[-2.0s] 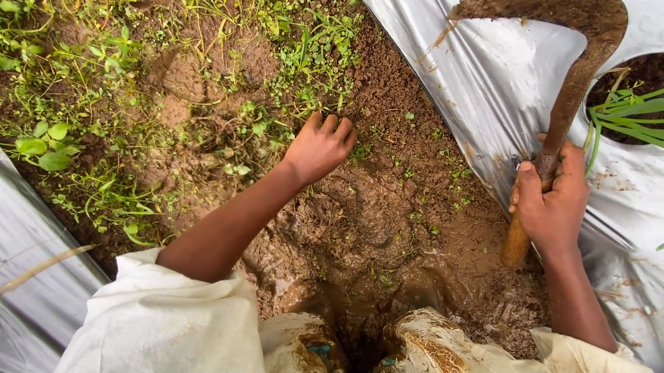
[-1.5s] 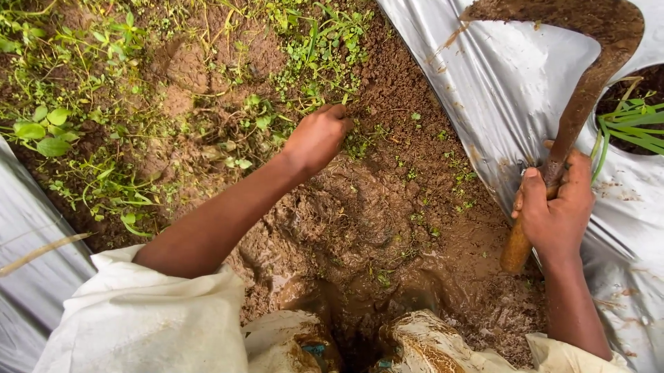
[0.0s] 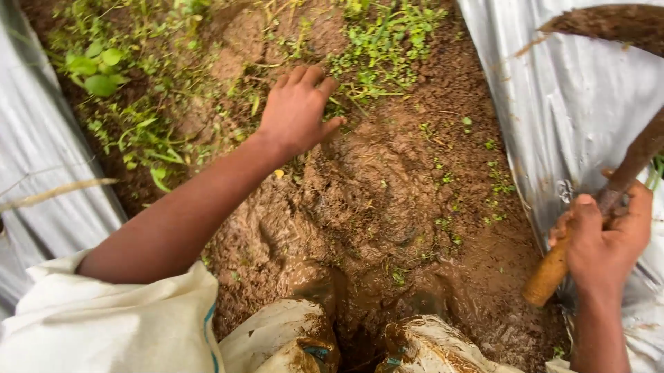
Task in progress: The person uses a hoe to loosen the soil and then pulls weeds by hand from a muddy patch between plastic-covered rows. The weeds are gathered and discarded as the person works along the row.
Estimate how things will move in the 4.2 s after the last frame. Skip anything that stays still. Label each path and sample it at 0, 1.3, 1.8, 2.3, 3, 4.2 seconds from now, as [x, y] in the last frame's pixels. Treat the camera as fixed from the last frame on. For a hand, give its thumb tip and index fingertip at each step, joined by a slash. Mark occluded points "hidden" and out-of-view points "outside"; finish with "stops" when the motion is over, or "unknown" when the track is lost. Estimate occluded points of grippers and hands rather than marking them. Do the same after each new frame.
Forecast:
curved sickle hoe with wooden handle: [641, 150] [503, 135] [460, 115] [466, 122] [461, 126] [425, 122]
muddy clump of weeds: [337, 95] [376, 77] [346, 89] [362, 79] [341, 92] [345, 82]
left hand: [346, 121]/[336, 82] [366, 74]/[370, 80] [333, 96]/[336, 92] [350, 99]/[352, 91] [328, 96]/[333, 89] [327, 78]/[339, 63]
right hand: [584, 193]/[601, 178] [487, 194]/[496, 170] [447, 167]/[453, 144] [444, 176]/[451, 154] [445, 180]/[449, 156] [412, 172]/[410, 153]

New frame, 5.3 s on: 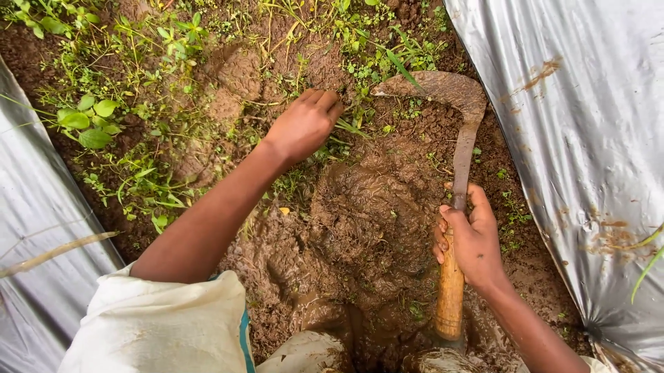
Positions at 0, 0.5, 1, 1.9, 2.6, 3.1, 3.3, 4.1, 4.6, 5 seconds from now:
curved sickle hoe with wooden handle: [463, 155] [470, 152] [425, 156] [394, 188] [430, 156] [405, 174] [412, 174] [407, 191] [491, 134] [537, 136]
muddy clump of weeds: [340, 126] [306, 152] [320, 144] [315, 163] [312, 157] [317, 150] [313, 153] [317, 157] [285, 170] [287, 171]
left hand: [326, 114]/[334, 112] [271, 163]/[276, 153] [324, 166]/[315, 134] [300, 163]/[308, 163] [304, 177]/[305, 168] [308, 185]/[326, 157] [303, 184]/[318, 159] [317, 179]/[317, 160] [255, 183]/[267, 174] [275, 229]/[280, 196]
right hand: [450, 215]/[447, 191] [455, 213]/[457, 190] [429, 212]/[431, 192] [416, 243]/[406, 210] [437, 215]/[434, 198] [418, 231]/[413, 208] [427, 230]/[421, 207] [412, 243]/[426, 198] [484, 216]/[490, 172] [535, 213]/[538, 169]

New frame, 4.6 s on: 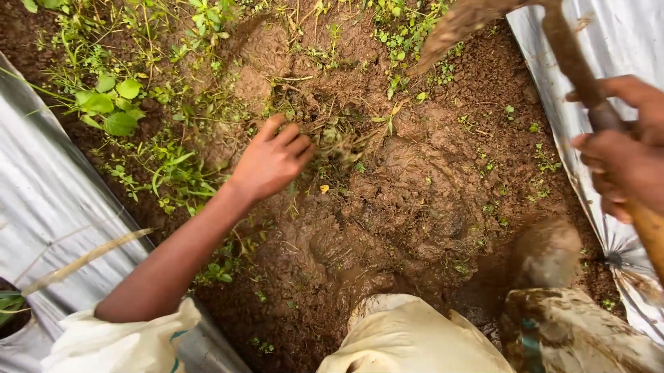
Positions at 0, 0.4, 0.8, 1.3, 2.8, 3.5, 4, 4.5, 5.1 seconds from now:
curved sickle hoe with wooden handle: [576, 67] [598, 73] [575, 74] [552, 69] [576, 22] [545, 29] [537, 46] [519, 68] [501, 80]
handful of small leafy weeds: hidden hidden [420, 35] [420, 35] [420, 35] [410, 29] [418, 33] [411, 56] [379, 80]
left hand: [301, 157]/[314, 145] [337, 197]/[335, 165] [402, 127]/[390, 104] [371, 117]/[385, 111] [409, 98]/[422, 53] [376, 58]/[389, 52] [386, 61]/[397, 55] [374, 77]/[389, 70] [355, 98]/[360, 86]
right hand: [571, 145]/[571, 105] [600, 143]/[599, 103] [575, 135]/[568, 113] [547, 128]/[543, 106] [555, 85]/[561, 60] [530, 90]/[531, 67] [529, 108]/[522, 85] [524, 124]/[516, 105] [504, 130]/[497, 116]

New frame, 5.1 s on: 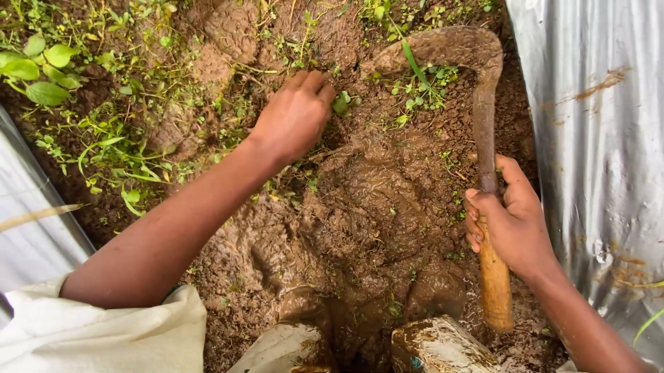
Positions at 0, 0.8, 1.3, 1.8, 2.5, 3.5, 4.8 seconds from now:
curved sickle hoe with wooden handle: [485, 133] [503, 123] [577, 126] outside [574, 133] [605, 126] [498, 177]
handful of small leafy weeds: [339, 102] [281, 140] hidden hidden hidden hidden hidden
left hand: [318, 113]/[328, 98] [258, 144]/[272, 128] [341, 132]/[356, 99] [464, 66]/[449, 6] [430, 61]/[428, 53] [410, 81]/[415, 73] [384, 105]/[385, 89]
right hand: [471, 194]/[469, 174] [483, 187]/[487, 159] [532, 196]/[548, 159] [593, 216]/[620, 180] [528, 201]/[549, 172] [523, 196]/[545, 163] [458, 235]/[467, 209]

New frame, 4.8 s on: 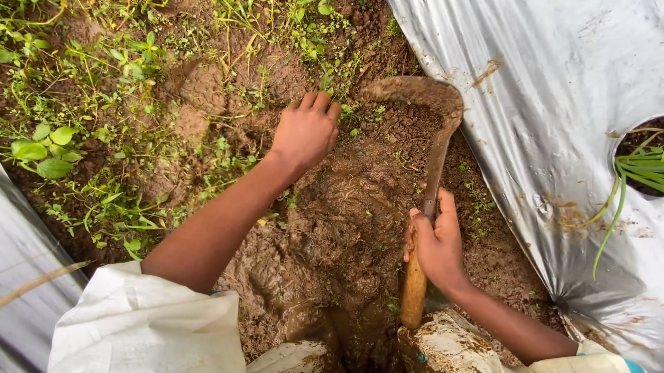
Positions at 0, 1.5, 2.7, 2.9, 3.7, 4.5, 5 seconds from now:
curved sickle hoe with wooden handle: [437, 161] [530, 68] [491, 79] [489, 78] [485, 76] [485, 78] [441, 104]
left hand: [333, 123]/[332, 111] [385, 84]/[387, 67] [317, 116]/[319, 107] [333, 102]/[333, 92] [328, 66]/[350, 55] [355, 90]/[353, 49] [329, 84]/[342, 76]
right hand: [418, 217]/[421, 193] [479, 132]/[493, 103] [455, 143]/[463, 119] [454, 144]/[465, 116] [451, 138]/[463, 113] [451, 142]/[463, 114] [433, 162]/[437, 139]

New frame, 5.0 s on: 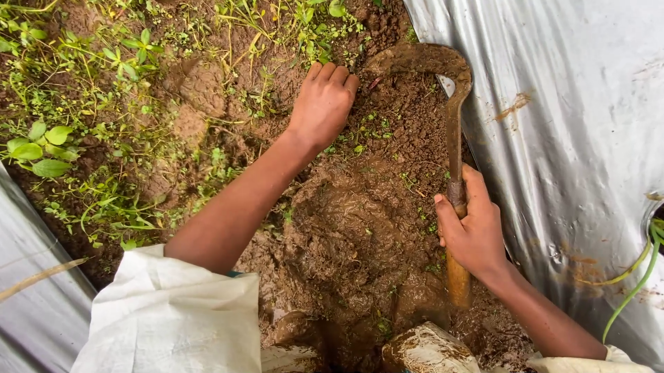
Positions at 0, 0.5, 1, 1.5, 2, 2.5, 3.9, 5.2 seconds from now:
curved sickle hoe with wooden handle: [454, 135] [452, 143] [484, 126] [481, 126] [476, 129] [473, 130] [453, 131] [507, 113]
left hand: [335, 94]/[351, 85] [327, 99]/[337, 103] [361, 127]/[366, 115] [359, 116]/[363, 116] [343, 136]/[351, 133] [315, 131]/[322, 126] [310, 170]/[315, 145] [354, 153]/[359, 122]
right hand: [438, 198]/[445, 172] [440, 210]/[447, 176] [461, 193]/[469, 161] [459, 192]/[468, 158] [456, 196]/[465, 159] [452, 198]/[461, 164] [433, 193]/[440, 166] [475, 179]/[490, 150]

